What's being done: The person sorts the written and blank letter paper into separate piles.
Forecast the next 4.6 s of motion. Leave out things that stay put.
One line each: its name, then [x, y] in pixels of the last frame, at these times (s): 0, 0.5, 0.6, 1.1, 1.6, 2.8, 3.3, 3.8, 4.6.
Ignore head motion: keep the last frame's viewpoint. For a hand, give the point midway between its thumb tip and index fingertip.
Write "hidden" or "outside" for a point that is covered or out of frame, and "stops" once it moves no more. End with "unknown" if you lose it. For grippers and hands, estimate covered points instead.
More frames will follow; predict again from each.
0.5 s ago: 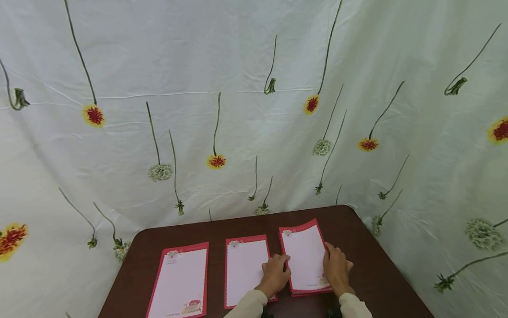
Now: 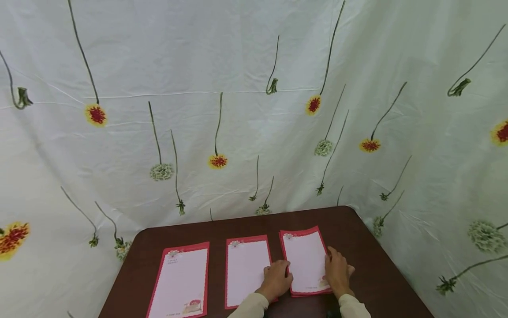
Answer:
left hand: [281, 269] [282, 271] [283, 272] [282, 274] [278, 270] [214, 270] [216, 271] [218, 273] [216, 267]
right hand: [317, 251] [318, 256] [317, 257] [317, 261] [312, 255] [258, 263] [259, 266] [259, 265] [259, 261]

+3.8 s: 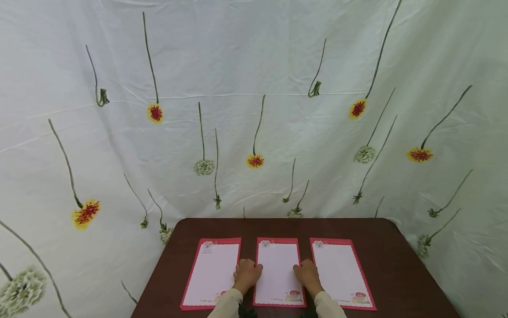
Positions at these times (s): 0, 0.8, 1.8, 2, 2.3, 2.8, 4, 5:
blank red-bordered letter paper: [279, 270] [279, 269] [293, 260] [302, 259] [315, 258] [332, 260] [341, 267] [339, 269]
left hand: [249, 268] [247, 263] [263, 255] [271, 255] [285, 256] [302, 259] [312, 271] [311, 274]
right hand: [289, 267] [290, 263] [304, 250] [312, 249] [325, 248] [343, 250] [354, 258] [351, 265]

